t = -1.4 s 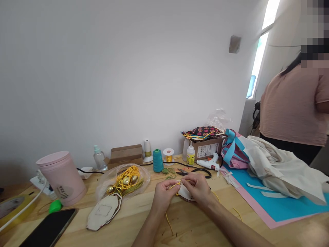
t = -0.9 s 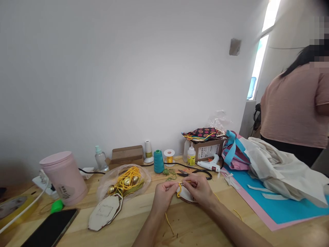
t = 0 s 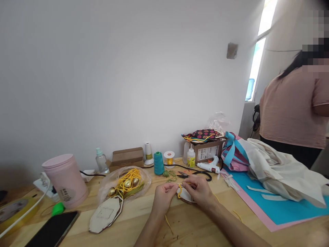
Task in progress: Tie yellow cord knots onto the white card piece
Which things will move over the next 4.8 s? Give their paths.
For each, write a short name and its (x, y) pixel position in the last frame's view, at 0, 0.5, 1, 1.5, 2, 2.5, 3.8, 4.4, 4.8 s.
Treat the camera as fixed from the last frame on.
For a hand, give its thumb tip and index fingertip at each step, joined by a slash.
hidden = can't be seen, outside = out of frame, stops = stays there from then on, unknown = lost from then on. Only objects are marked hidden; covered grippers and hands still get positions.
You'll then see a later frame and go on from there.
left hand: (179, 185)/(182, 185) (182, 187)/(184, 188) (182, 187)/(183, 188) (183, 188)/(184, 188) (179, 186)/(180, 187) (181, 188)/(183, 187) (179, 186)/(177, 182) (179, 187)/(177, 180) (178, 185)/(179, 182)
right hand: (184, 182)/(181, 185) (185, 181)/(183, 184) (182, 184)/(180, 187) (183, 182)/(182, 186) (188, 176)/(184, 181) (180, 190)/(174, 181) (181, 188)/(177, 187) (183, 188)/(182, 188) (181, 189)/(179, 187)

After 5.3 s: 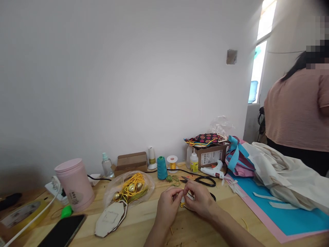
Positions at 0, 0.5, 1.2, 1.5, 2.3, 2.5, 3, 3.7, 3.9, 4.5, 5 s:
yellow cord: (182, 200) (184, 201) (183, 198) (182, 199) (181, 194) (181, 194) (181, 195) (183, 197) (183, 197) (186, 201) (186, 200)
left hand: (183, 192)/(187, 192) (182, 193)/(186, 196) (180, 188)/(182, 191) (181, 189)/(182, 189) (187, 196)/(186, 197) (186, 195)/(186, 195) (183, 190)/(183, 196) (184, 192)/(185, 193) (184, 192)/(185, 192) (186, 194)/(186, 199) (186, 193)/(185, 198)
right hand: (188, 194)/(186, 195) (187, 195)/(185, 199) (185, 192)/(183, 195) (184, 194)/(182, 195) (184, 190)/(183, 190) (185, 189)/(183, 188) (184, 190)/(182, 187) (184, 190)/(184, 193) (184, 190)/(183, 189) (185, 191)/(184, 196) (185, 191)/(184, 195)

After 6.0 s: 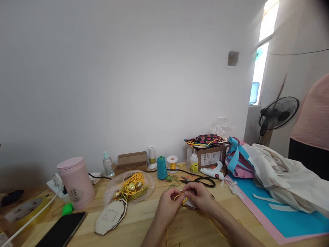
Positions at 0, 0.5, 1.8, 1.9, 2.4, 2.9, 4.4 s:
yellow cord: (184, 200) (184, 201) (178, 193) (178, 193) (180, 193) (181, 192) (181, 189)
left hand: (184, 195)/(184, 195) (184, 195)/(182, 204) (177, 187)/(179, 194) (176, 186)/(178, 193) (180, 188)/(181, 195) (180, 186)/(181, 193) (180, 185)/(177, 194)
right hand: (185, 192)/(182, 194) (183, 194)/(182, 191) (180, 194)/(177, 194) (181, 195)/(178, 196) (181, 192)/(181, 195) (181, 199)/(180, 194) (186, 187)/(185, 197)

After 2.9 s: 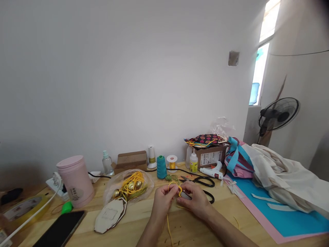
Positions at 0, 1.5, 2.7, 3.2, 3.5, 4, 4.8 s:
yellow cord: (180, 191) (180, 188) (176, 193) (175, 196) (177, 192) stops
white card piece: (187, 198) (185, 204) (190, 213) (199, 200) (189, 212) (193, 217) (193, 215)
right hand: (180, 198)/(179, 193) (185, 186)/(185, 197) (180, 195)/(181, 196) (176, 200)/(176, 204) (181, 189)/(182, 195) (181, 193)/(183, 200) (183, 192)/(182, 192)

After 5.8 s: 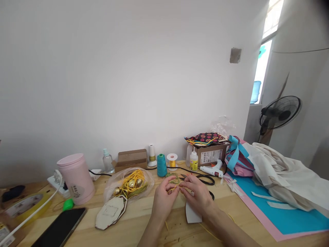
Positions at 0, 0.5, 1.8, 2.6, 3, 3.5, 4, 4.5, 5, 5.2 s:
yellow cord: (178, 186) (181, 190) (179, 188) (179, 188) (180, 187) (181, 190) (183, 188) (181, 187) (183, 190) (186, 184)
left hand: (179, 186)/(177, 177) (183, 190)/(182, 181) (180, 188)/(180, 186) (178, 182)/(180, 189) (178, 182)/(180, 190) (182, 186)/(182, 195) (184, 188)/(185, 187) (181, 188)/(181, 187) (184, 190)/(184, 190) (184, 187)/(184, 188)
right hand: (184, 187)/(179, 186) (186, 191)/(186, 194) (182, 187)/(178, 189) (187, 178)/(184, 177) (190, 174)/(188, 174) (194, 172)/(191, 172) (195, 171)/(192, 172) (185, 182)/(182, 181) (185, 182)/(187, 189) (190, 177)/(191, 183)

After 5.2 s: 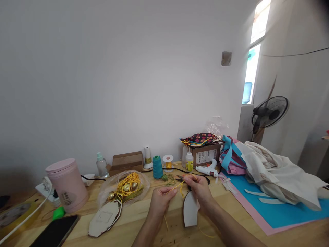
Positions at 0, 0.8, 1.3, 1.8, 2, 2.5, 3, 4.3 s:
yellow cord: (181, 186) (179, 189) (176, 192) (177, 193) (177, 192) (178, 191) (178, 191) (178, 194)
left hand: (179, 189)/(179, 189) (173, 186)/(174, 189) (175, 191)/(181, 187) (176, 193)/(180, 192) (178, 191)/(180, 189) stops
right hand: (184, 178)/(186, 184) (182, 180)/(185, 186) (179, 186)/(181, 191) (178, 185)/(180, 189) (179, 184)/(181, 188) stops

